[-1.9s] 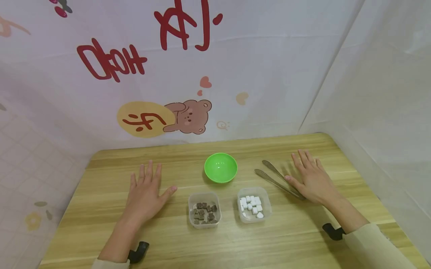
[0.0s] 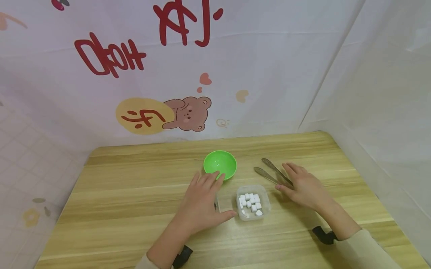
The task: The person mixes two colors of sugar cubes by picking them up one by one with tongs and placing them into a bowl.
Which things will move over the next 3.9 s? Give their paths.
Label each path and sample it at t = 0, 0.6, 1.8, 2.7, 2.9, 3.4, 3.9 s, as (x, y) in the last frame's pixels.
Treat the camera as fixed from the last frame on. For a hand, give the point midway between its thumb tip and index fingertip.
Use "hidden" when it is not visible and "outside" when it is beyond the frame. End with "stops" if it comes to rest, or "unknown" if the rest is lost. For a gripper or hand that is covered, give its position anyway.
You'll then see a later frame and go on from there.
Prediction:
metal tongs: (277, 176) (277, 176) (276, 175) (283, 169) (283, 168) (285, 172) (283, 177)
left hand: (230, 194) (237, 193) (235, 203) stops
right hand: (282, 176) (281, 178) (280, 180) (289, 172) (289, 172) (292, 176) (291, 180)

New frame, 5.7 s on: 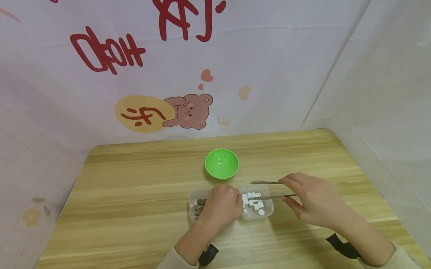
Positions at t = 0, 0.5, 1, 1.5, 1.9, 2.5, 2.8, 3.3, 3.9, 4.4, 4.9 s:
metal tongs: (278, 190) (269, 196) (263, 198) (260, 199) (259, 197) (261, 197) (262, 196) (263, 197) (258, 200) (255, 200) (261, 198)
right hand: (283, 191) (275, 199) (268, 200) (269, 200) (269, 197) (269, 197) (271, 196) (271, 196) (269, 198) (275, 201) (271, 198)

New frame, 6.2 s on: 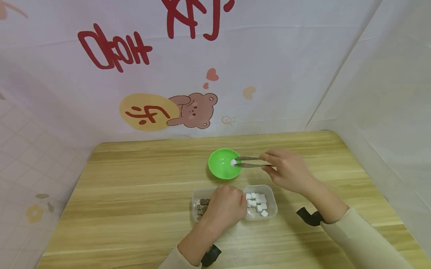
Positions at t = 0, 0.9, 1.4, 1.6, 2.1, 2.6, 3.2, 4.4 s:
metal tongs: (259, 162) (272, 172) (279, 185) (278, 190) (271, 197) (266, 199) (264, 198) (265, 164)
white sugar cube: (234, 162) (223, 166) stops
right hand: (263, 164) (276, 174) (285, 186) (285, 192) (282, 200) (281, 203) (279, 201) (272, 167)

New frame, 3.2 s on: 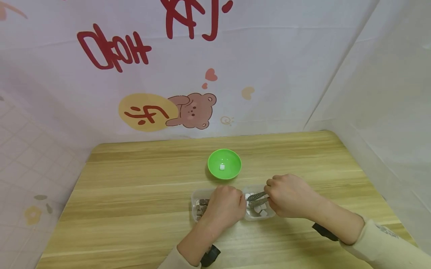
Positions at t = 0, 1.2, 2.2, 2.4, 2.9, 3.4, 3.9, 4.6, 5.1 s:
metal tongs: (263, 197) (264, 163) (265, 162) (271, 168) (278, 185) (268, 197) (264, 199) (261, 199) (276, 191)
white sugar cube: hidden (239, 164) (226, 169) stops
right hand: (278, 200) (271, 166) (270, 165) (277, 170) (282, 186) (274, 199) (274, 201) (273, 202) (278, 192)

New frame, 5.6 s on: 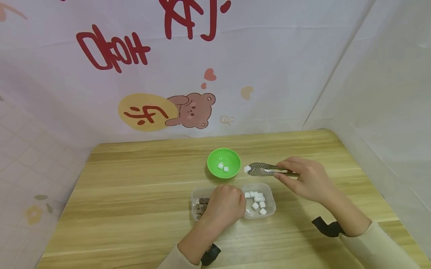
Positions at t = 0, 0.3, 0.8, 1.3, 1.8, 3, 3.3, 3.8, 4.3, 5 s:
metal tongs: (273, 170) (261, 160) (262, 160) (277, 168) (278, 179) (265, 198) (264, 199) (266, 196) (277, 188) (258, 162)
white sugar cube: (247, 169) (237, 158) (225, 163) stops
white sugar cube: (255, 205) (255, 205) (255, 205) (255, 205) (255, 205) (255, 205) (255, 206) (251, 204) (254, 194) (234, 161)
right hand: (277, 173) (265, 164) (266, 163) (280, 169) (282, 180) (280, 199) (279, 199) (277, 198) (281, 188) (262, 164)

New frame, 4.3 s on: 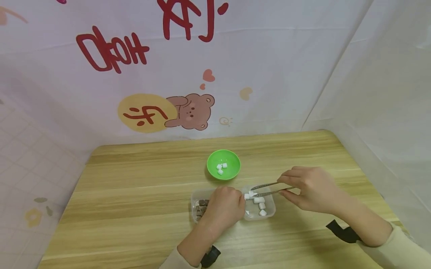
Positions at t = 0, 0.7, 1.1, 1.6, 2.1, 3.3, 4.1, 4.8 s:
metal tongs: (275, 188) (256, 162) (255, 161) (268, 167) (275, 180) (258, 196) stops
white sugar cube: (252, 194) (232, 161) (221, 168) stops
right hand: (279, 188) (260, 164) (258, 164) (270, 170) (279, 182) (270, 198) stops

